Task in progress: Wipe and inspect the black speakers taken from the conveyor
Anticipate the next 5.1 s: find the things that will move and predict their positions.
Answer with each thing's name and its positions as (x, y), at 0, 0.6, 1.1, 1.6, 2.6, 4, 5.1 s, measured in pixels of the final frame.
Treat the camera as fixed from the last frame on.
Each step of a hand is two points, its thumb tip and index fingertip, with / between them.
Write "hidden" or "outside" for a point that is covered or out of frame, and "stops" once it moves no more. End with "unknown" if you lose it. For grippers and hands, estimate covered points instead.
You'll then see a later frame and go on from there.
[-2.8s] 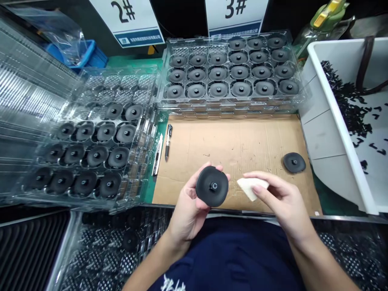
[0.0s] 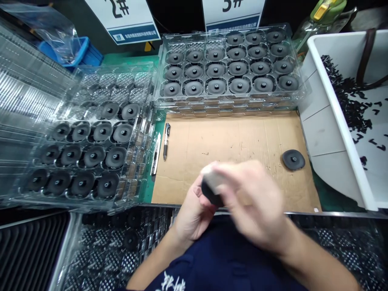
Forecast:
black oval speaker: (212, 192) (218, 190) (219, 196) (215, 187) (216, 191) (206, 192) (206, 191)
white wedge sponge: (211, 176) (231, 180) (235, 179) (238, 179) (220, 165) (235, 176) (235, 171)
left hand: (209, 192)/(214, 165) (209, 203)/(214, 168) (215, 200)/(222, 178) (202, 190)/(217, 169) (206, 190)/(219, 171) (199, 195)/(205, 173) (195, 196)/(205, 171)
right hand: (232, 186)/(221, 168) (237, 190)/(222, 181) (223, 183)/(209, 180) (238, 181)/(231, 176) (236, 171)/(220, 167) (239, 178)/(232, 173) (234, 178)/(228, 168)

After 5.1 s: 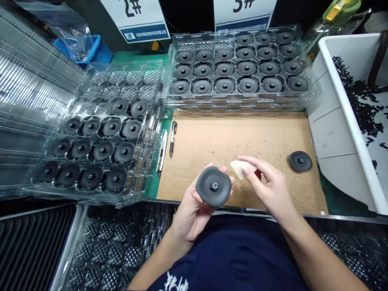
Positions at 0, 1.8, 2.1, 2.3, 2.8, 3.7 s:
black oval speaker: (214, 187) (220, 182) (216, 186) (222, 198) (228, 211) (229, 197)
left hand: (203, 190)/(212, 167) (228, 198)/(193, 159) (227, 203)/(193, 158) (231, 216)/(208, 160) (236, 229)/(224, 166) (238, 220)/(215, 176)

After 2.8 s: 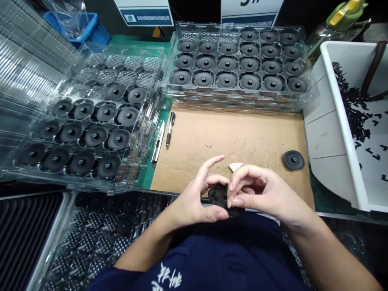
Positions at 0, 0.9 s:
black oval speaker: (223, 200) (224, 187)
left hand: (229, 217)/(221, 158) (231, 211)/(213, 164)
right hand: (234, 206)/(235, 192) (246, 202)/(246, 193)

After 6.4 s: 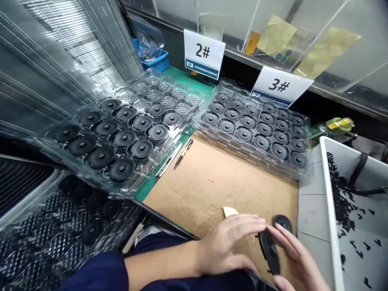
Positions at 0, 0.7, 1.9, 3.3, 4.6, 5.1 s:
black oval speaker: (269, 251) (202, 191) (210, 180) (215, 196) (224, 238) (224, 219)
white wedge sponge: (230, 213) (222, 214) (222, 175) (222, 205) hidden (236, 222)
left hand: (259, 281)/(263, 224) (198, 194)/(199, 180) (209, 184)/(206, 174) (219, 203)/(218, 186) (228, 236)/(229, 214) (214, 217)/(222, 198)
right hand: (274, 267)/(276, 228) (226, 221)/(223, 215) (220, 182)/(216, 179) (221, 203)/(213, 194) (240, 226)/(227, 216) (235, 224)/(231, 216)

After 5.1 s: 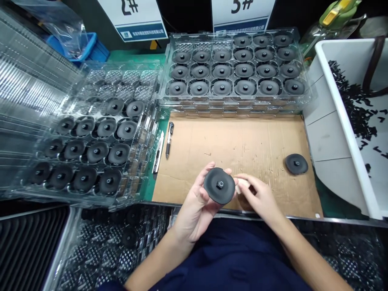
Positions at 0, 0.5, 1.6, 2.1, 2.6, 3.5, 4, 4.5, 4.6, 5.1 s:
black oval speaker: (219, 186) (215, 193) (217, 195) (222, 204) (217, 193) (206, 193) (198, 183) (197, 176) (199, 177) (206, 187)
white wedge sponge: (240, 183) (208, 177) hidden (226, 186) hidden hidden hidden hidden (240, 196) (206, 206)
left hand: (204, 190)/(214, 166) (218, 194)/(213, 167) (196, 197)/(220, 175) (214, 201)/(226, 180) (202, 198)/(218, 173) (190, 184)/(206, 166) (182, 182)/(192, 163) (188, 181)/(192, 160) (188, 182)/(196, 162) (214, 194)/(212, 172)
right hand: (242, 184)/(236, 178) (218, 195)/(203, 185) (240, 187)/(232, 183) (231, 190)/(214, 188) (231, 183)/(213, 178) unknown

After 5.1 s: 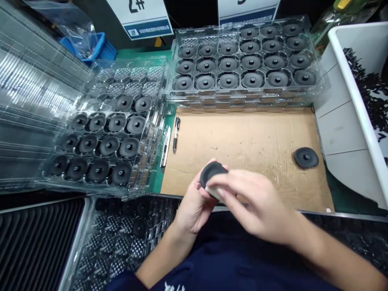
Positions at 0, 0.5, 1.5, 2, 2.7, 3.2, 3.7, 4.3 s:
black oval speaker: (213, 176) (220, 183) (226, 192) (215, 189) (219, 180) (225, 187) (225, 197) (223, 189)
white wedge sponge: (215, 192) (220, 172) (231, 176) (236, 182) (238, 189) (241, 198) (256, 170) (245, 168)
left hand: (221, 183)/(218, 163) (221, 187)/(224, 162) (222, 194)/(229, 178) (204, 195)/(218, 170) (231, 197)/(228, 171) (227, 203)/(224, 166) (223, 206)/(229, 176) (222, 196)/(223, 170)
right hand: (216, 191)/(203, 183) (242, 177)/(223, 173) (237, 183)/(219, 179) (243, 176)/(236, 173) (229, 193)/(211, 180) (251, 205)/(235, 195) (256, 170)/(249, 161) (248, 181)/(236, 171)

